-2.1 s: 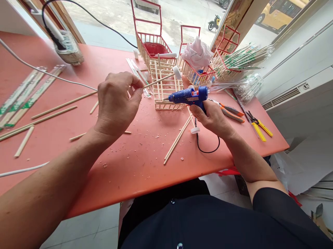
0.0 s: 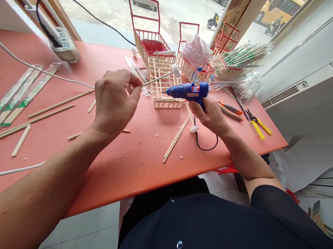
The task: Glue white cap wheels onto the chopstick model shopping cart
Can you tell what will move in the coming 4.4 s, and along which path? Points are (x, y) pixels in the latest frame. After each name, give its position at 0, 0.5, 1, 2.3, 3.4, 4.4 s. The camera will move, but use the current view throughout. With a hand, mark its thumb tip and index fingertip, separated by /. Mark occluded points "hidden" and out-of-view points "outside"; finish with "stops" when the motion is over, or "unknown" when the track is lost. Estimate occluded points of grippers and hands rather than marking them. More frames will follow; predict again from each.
blue hot glue gun: (190, 91) (186, 94) (187, 94) (204, 91) stops
right hand: (185, 101)/(193, 108) (181, 103)/(188, 109) (182, 103)/(189, 109) (199, 99)/(208, 109) stops

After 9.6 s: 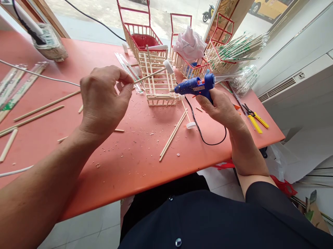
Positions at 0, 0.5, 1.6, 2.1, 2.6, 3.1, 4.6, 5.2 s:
right hand: (193, 94)/(200, 102) (197, 95)/(203, 102) (197, 96)/(204, 103) (193, 95)/(200, 103) (194, 94)/(197, 102) (194, 94)/(199, 102) (197, 95)/(202, 101) (198, 95)/(206, 104)

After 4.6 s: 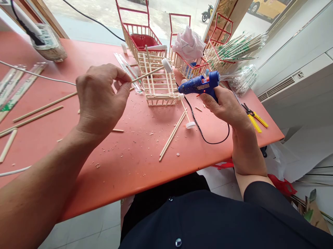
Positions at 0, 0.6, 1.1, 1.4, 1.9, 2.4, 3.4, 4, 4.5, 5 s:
blue hot glue gun: (201, 84) (202, 85) (241, 70) (234, 102) (239, 108) stops
chopstick axle with white cap wheels: (144, 76) (144, 76) (143, 76) (147, 76) (162, 84) (164, 90) (163, 92) (164, 87) (164, 89) (163, 92)
left hand: (127, 83)/(130, 83) (127, 84)/(129, 83) (130, 81)/(131, 84) (133, 79)/(134, 84) (145, 82)/(144, 90) (149, 88)/(151, 96) (147, 95)/(146, 89) (148, 89)/(145, 81) (147, 91)/(147, 82) (145, 94)/(147, 87)
right hand: (196, 94)/(201, 100) (197, 95)/(206, 103) (231, 81)/(228, 79) (228, 104)/(232, 103) (229, 93)/(232, 83) (177, 94)/(178, 87) (179, 95)/(179, 87) (183, 92)/(183, 84) (183, 94)/(182, 86) (180, 98)/(180, 89)

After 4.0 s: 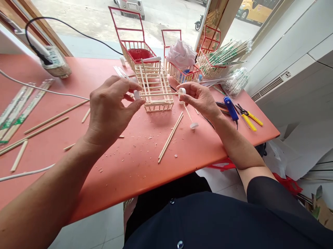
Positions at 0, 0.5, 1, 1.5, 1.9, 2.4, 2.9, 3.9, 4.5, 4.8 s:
left hand: (144, 96)/(141, 90) (143, 98)/(143, 91) (142, 101)/(143, 95) (141, 102)/(144, 98) (141, 103)/(143, 98) (142, 103)/(142, 97) (146, 106)/(144, 91) (148, 109)/(156, 94) (148, 109)/(156, 94) (145, 105)/(155, 96)
right hand: (177, 97)/(176, 90) (176, 99)/(176, 92) (175, 103)/(175, 94) (174, 103)/(174, 95) (173, 103)/(174, 95) (173, 104)/(174, 96) (174, 105)/(174, 93) (169, 110)/(163, 95) (169, 111)/(163, 100) (169, 111)/(163, 101)

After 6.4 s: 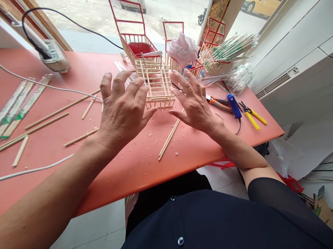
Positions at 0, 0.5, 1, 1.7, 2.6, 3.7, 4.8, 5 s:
left hand: (157, 111)/(157, 82) (156, 113)/(160, 91) (153, 107)/(157, 95) (152, 108)/(158, 95) (152, 110)/(159, 93) (143, 108)/(156, 93) (145, 107)/(157, 92) (143, 106)/(155, 94)
right hand: (164, 114)/(164, 90) (164, 113)/(163, 94) (164, 113)/(162, 93) (161, 118)/(155, 97) (160, 120)/(152, 98) (166, 117)/(162, 99) stops

